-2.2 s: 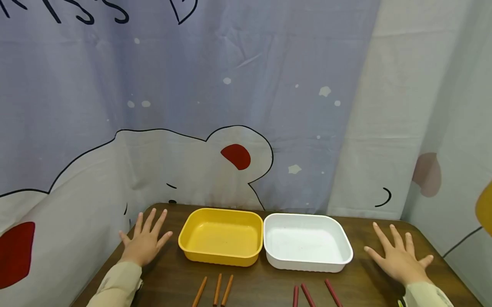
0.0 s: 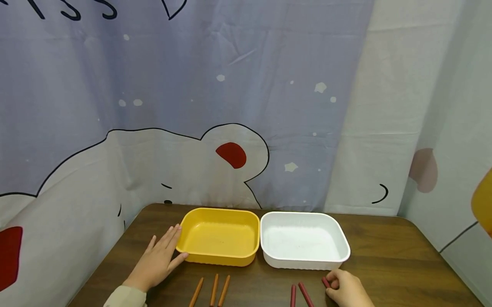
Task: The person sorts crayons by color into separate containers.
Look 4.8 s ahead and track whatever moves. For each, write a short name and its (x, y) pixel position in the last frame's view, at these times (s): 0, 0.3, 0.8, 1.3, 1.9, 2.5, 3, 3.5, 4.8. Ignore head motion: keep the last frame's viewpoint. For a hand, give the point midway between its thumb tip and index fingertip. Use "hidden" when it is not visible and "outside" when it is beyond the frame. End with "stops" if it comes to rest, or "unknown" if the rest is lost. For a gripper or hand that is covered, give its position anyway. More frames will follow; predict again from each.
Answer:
red crayon: (329, 288) (327, 285) (321, 279) (314, 268) (300, 242) (286, 234) (276, 238) (266, 243) (266, 243)
right hand: (322, 284) (320, 280) (314, 276) (306, 259) (295, 232) (281, 226) (270, 233) (269, 233) (293, 251)

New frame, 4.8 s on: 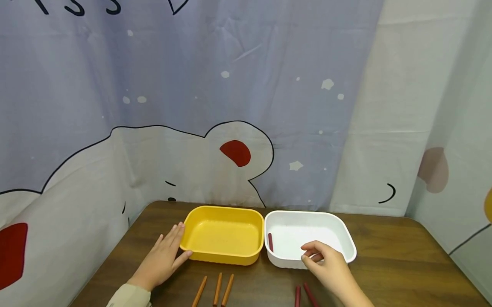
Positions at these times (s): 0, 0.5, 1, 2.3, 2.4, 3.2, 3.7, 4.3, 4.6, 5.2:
red crayon: (311, 295) (311, 295) (310, 294) (308, 288) (307, 285) (304, 268) (296, 244) (289, 238) (289, 242) (280, 245)
right hand: (298, 251) (302, 271) (304, 283) (303, 284) (303, 282) (296, 257) (290, 233) (282, 232) (284, 236) (289, 233)

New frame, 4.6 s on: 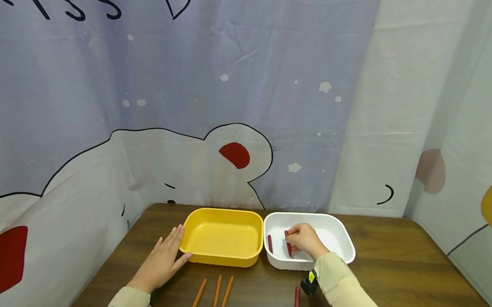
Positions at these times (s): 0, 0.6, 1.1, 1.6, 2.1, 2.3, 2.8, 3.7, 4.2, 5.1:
right hand: (283, 237) (288, 234) (291, 234) (294, 247) (293, 269) (294, 276) (296, 285) (295, 289) (291, 284) (284, 277)

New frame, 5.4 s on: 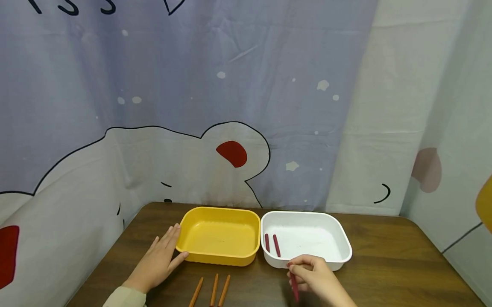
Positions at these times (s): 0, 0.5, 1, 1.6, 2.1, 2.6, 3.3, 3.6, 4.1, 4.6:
red crayon: (294, 282) (298, 261) (301, 247) (298, 245) (292, 245) stops
right hand: (285, 265) (290, 244) (293, 233) (292, 233) (292, 235) (294, 232) (289, 236) (278, 244) (249, 266) (232, 277)

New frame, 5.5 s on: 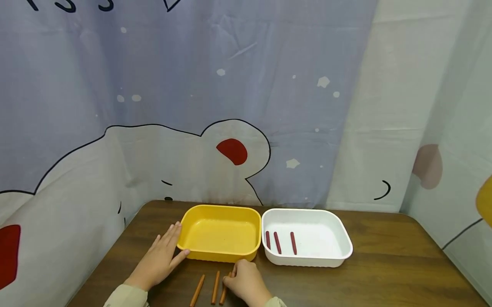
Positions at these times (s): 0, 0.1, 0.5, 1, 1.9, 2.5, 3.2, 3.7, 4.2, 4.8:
orange crayon: (225, 290) (225, 290) (229, 289) (228, 289) (232, 286) (227, 258) (218, 233) (201, 240) stops
right hand: (227, 279) (228, 279) (230, 281) (229, 282) (225, 277) (220, 249) (216, 225) (215, 225) (222, 235) (219, 265)

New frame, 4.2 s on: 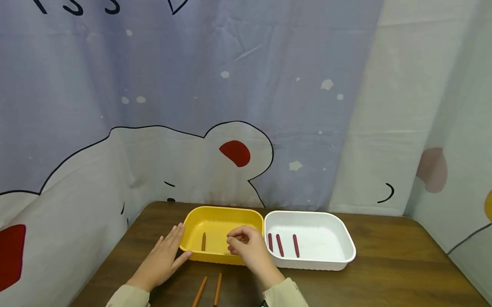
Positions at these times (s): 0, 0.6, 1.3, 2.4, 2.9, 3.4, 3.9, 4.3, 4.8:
orange crayon: (218, 289) (218, 289) (217, 290) (221, 280) (222, 279) (219, 255) (221, 235) (224, 235) (214, 241)
right hand: (225, 237) (222, 267) (218, 281) (218, 277) (217, 269) (215, 244) (219, 224) (221, 225) (226, 226)

